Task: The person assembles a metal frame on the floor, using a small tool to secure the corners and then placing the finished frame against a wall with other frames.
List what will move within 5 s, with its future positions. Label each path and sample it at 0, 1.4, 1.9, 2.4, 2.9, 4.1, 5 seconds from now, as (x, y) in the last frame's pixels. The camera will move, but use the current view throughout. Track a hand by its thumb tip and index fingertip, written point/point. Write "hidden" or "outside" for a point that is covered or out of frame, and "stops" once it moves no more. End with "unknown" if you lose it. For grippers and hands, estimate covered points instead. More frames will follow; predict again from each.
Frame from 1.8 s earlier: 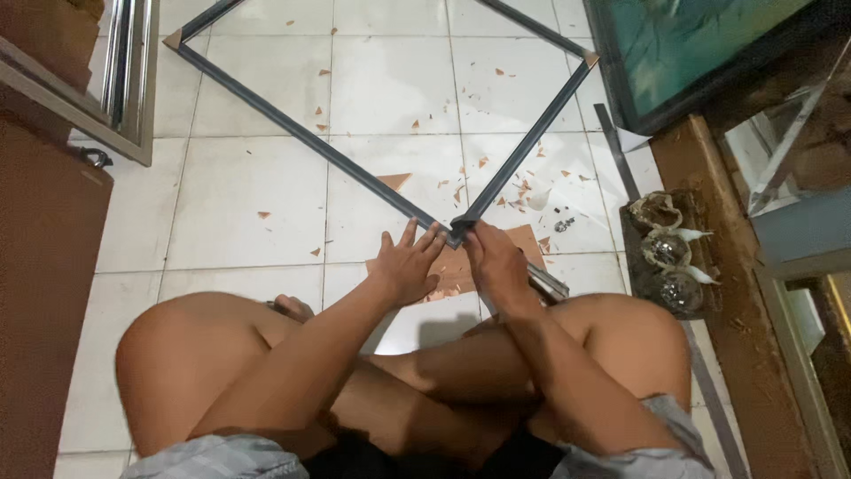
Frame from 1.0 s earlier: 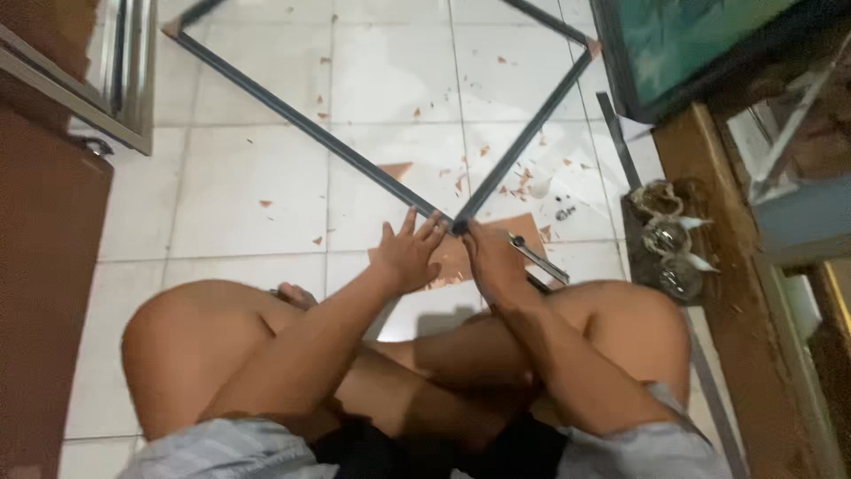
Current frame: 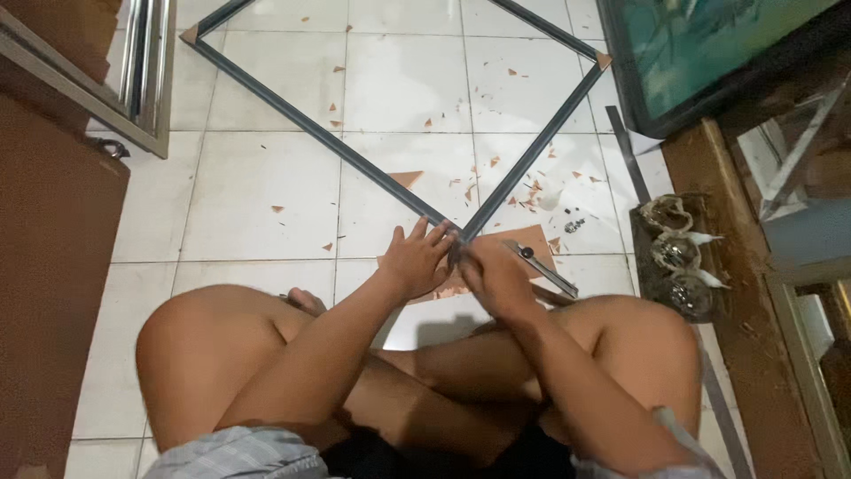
dark rectangular frame: (399, 77) (408, 76) (408, 77) (415, 78) (419, 69) (404, 79) (403, 84)
triangular wooden corner piece: (407, 178) (449, 212) (475, 231) (466, 232) (471, 228) (435, 212) (435, 212)
small white glue bottle: (548, 202) (548, 202) (548, 202) (549, 211) (531, 200) (487, 245) (483, 253)
left hand: (441, 276)/(450, 238) (453, 215)/(453, 209) (462, 236)/(467, 227) (451, 232)/(458, 228) (458, 222)/(460, 211) (434, 270)/(435, 223) (433, 271)/(435, 222)
right hand: (459, 257)/(460, 257) (483, 230)/(480, 220) (595, 175)/(595, 169) (546, 213)/(582, 184) (528, 213)/(519, 190) (471, 235)/(481, 250) (473, 253)/(484, 264)

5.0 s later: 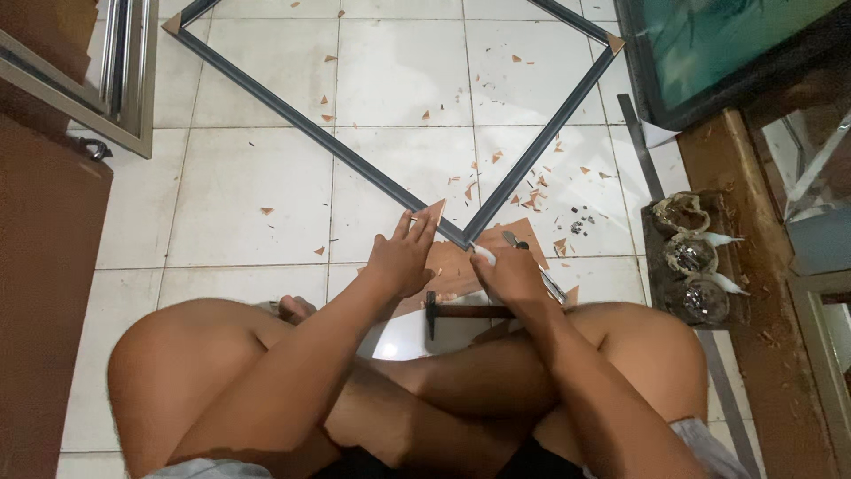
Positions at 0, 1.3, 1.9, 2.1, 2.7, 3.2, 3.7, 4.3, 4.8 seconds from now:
triangular wooden corner piece: (432, 213) (419, 203) (410, 205) (410, 207) (418, 231) (455, 245) (462, 240) (463, 236) (469, 237)
small white glue bottle: (484, 254) (467, 250) (466, 249) (470, 251) (567, 210) hidden hidden hidden hidden
left hand: (431, 274)/(433, 221) (421, 240)/(420, 212) (402, 232)/(406, 214) (400, 228)/(405, 217) (401, 229)/(401, 227) (433, 239)/(432, 240) (445, 237)/(441, 233) (437, 249)/(445, 225) (438, 269)/(463, 236)
right hand: (474, 255)/(486, 266) (456, 250)/(475, 262) (459, 249)/(475, 263) (462, 248)/(476, 258) (562, 212)/(565, 202) (472, 249)/(483, 221) (461, 252)/(468, 226) (465, 252)/(471, 216) (463, 255)/(472, 216)

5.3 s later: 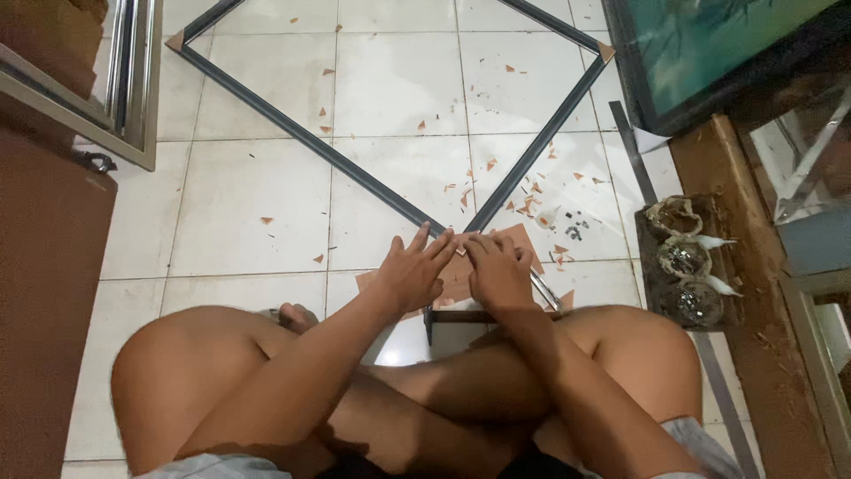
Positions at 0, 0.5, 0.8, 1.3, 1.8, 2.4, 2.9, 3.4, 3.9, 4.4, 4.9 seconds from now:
dark rectangular frame: (392, 80) (391, 77) (392, 79) (394, 78) (394, 66) (395, 64) (411, 35) outside outside (401, 80) (397, 91)
left hand: (438, 283)/(456, 244) (447, 288)/(456, 246) (452, 284)/(456, 234) (457, 287)/(460, 242) (389, 191)/(349, 161) (163, 59)/(209, 87) outside outside (450, 89)/(434, 47) (402, 258)/(406, 238) (430, 257)/(435, 235)
right hand: (475, 273)/(467, 248) (484, 264)/(473, 240) (500, 256)/(497, 224) (479, 273)/(463, 239) (423, 241)/(425, 205) (466, 204)/(466, 180) (572, 205)/(567, 188) (491, 58)/(543, 16) (440, 64)/(376, 126) (479, 231)/(468, 247) (483, 308)/(483, 302)

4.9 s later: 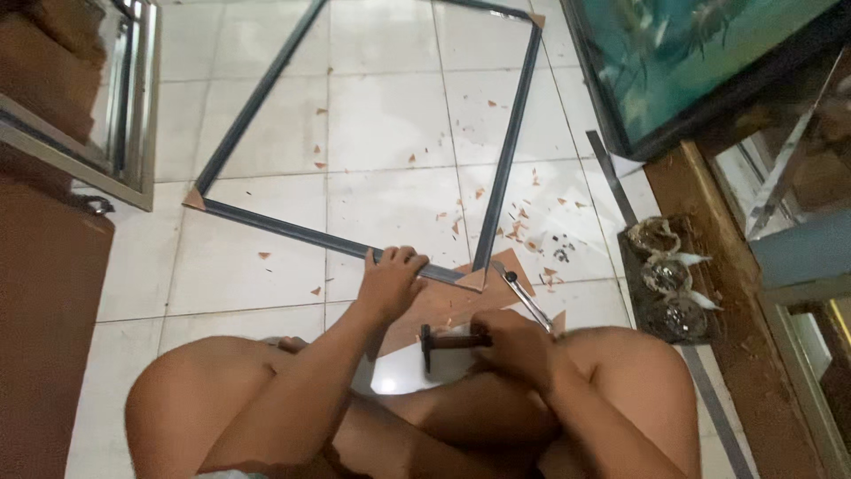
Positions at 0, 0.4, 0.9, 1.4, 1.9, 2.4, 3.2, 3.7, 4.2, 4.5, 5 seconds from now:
dark rectangular frame: (386, 126) (378, 133) (361, 142) (352, 152) (350, 154) (349, 145) (350, 154) (354, 153) (355, 156) (360, 144) (374, 137)
metal utility knife: (524, 295) (519, 277) (522, 263) (480, 272) (482, 277) (477, 273) (471, 274) (476, 275) (481, 277) (484, 277) (533, 251)
left hand: (424, 283)/(427, 262) (423, 277)/(418, 265) (452, 288)/(453, 270) (464, 283)/(461, 275) (464, 282)/(457, 278) (462, 279)/(455, 275) (465, 283)/(457, 265) (462, 285)/(458, 267) (465, 283)/(458, 266) (464, 282)/(454, 262) (483, 274)/(475, 270)
right hand: (478, 332)/(477, 325) (521, 300)/(539, 276) (521, 281)/(538, 282) (473, 273)/(484, 295) (477, 276)/(489, 296) (474, 276)/(484, 304) (474, 282)/(493, 289) (477, 281)/(499, 293) (482, 281)/(504, 291) (478, 279)/(496, 283) (523, 249)/(527, 270)

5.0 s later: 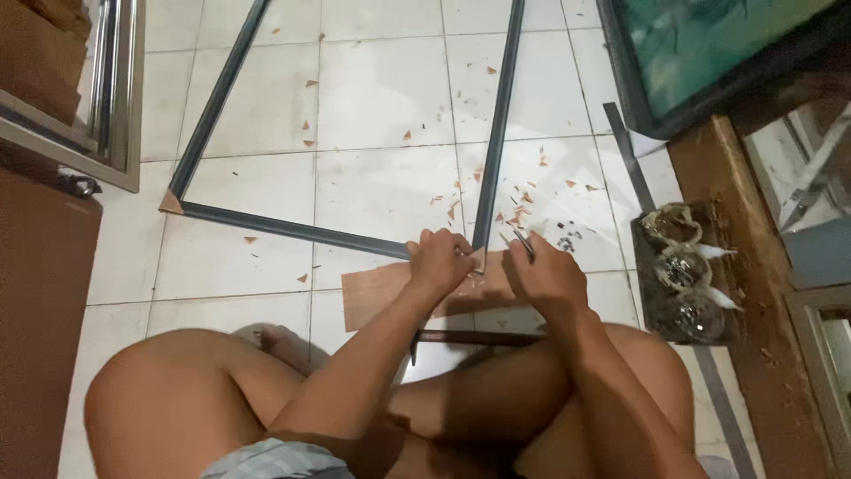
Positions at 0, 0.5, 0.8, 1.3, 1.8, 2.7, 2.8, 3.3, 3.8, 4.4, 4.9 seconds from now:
dark rectangular frame: (359, 113) (369, 115) (364, 122) (349, 134) (340, 135) (339, 142) (341, 141) (357, 130) (359, 81) (387, 78) (378, 88)
metal utility knife: (525, 245) (520, 245) (483, 265) (479, 267) (497, 260) (485, 267) (484, 266) (515, 250) (514, 255) (485, 255) (507, 241)
left hand: (478, 263)/(471, 257) (463, 248)/(470, 251) (451, 277)/(445, 247) (461, 272)/(453, 257) (461, 274)/(453, 260) (463, 271)/(452, 259) (465, 269)/(454, 259) (446, 265)/(441, 249) (340, 225)/(311, 207) (438, 220)/(439, 202) (437, 269)/(446, 239)
right hand: (519, 239)/(523, 261) (512, 237)/(514, 253) (485, 270)/(493, 272) (481, 274)/(496, 279) (481, 265)/(485, 290) (482, 268)/(492, 282) (484, 266)/(490, 279) (515, 248)/(522, 269) (497, 254)/(515, 261) (475, 287)/(487, 272) (486, 279)/(506, 258)

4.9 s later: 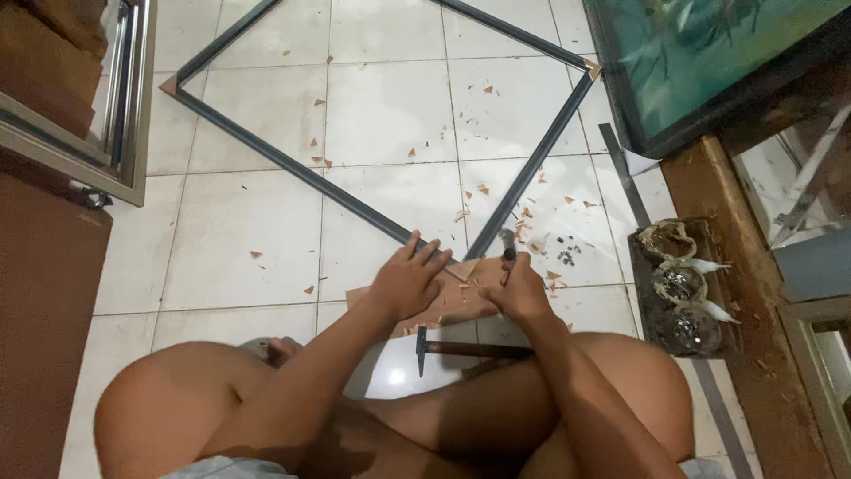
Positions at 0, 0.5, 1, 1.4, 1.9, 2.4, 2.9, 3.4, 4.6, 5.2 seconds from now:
dark rectangular frame: (386, 106) (372, 107) (372, 110) (363, 115) (361, 120) (360, 121) (364, 121) (364, 121) (380, 117) (383, 118)
metal utility knife: (508, 253) (515, 255) (495, 273) (494, 286) (484, 279) (481, 287) (478, 274) (476, 270) (496, 272) (478, 271)
left hand: (440, 280)/(449, 251) (454, 272)/(456, 240) (457, 264)/(456, 248) (460, 270)/(457, 259) (457, 264)/(456, 258) (456, 264)/(455, 258) (462, 271)/(458, 255) stops
right hand: (488, 290)/(507, 269) (494, 294)/(517, 273) (494, 263)/(492, 278) (478, 269)/(483, 289) (476, 271)/(481, 292) (472, 282)/(479, 313) (476, 278)/(491, 278) (476, 276)/(490, 284) (490, 278)/(505, 280) (465, 277)/(492, 287)

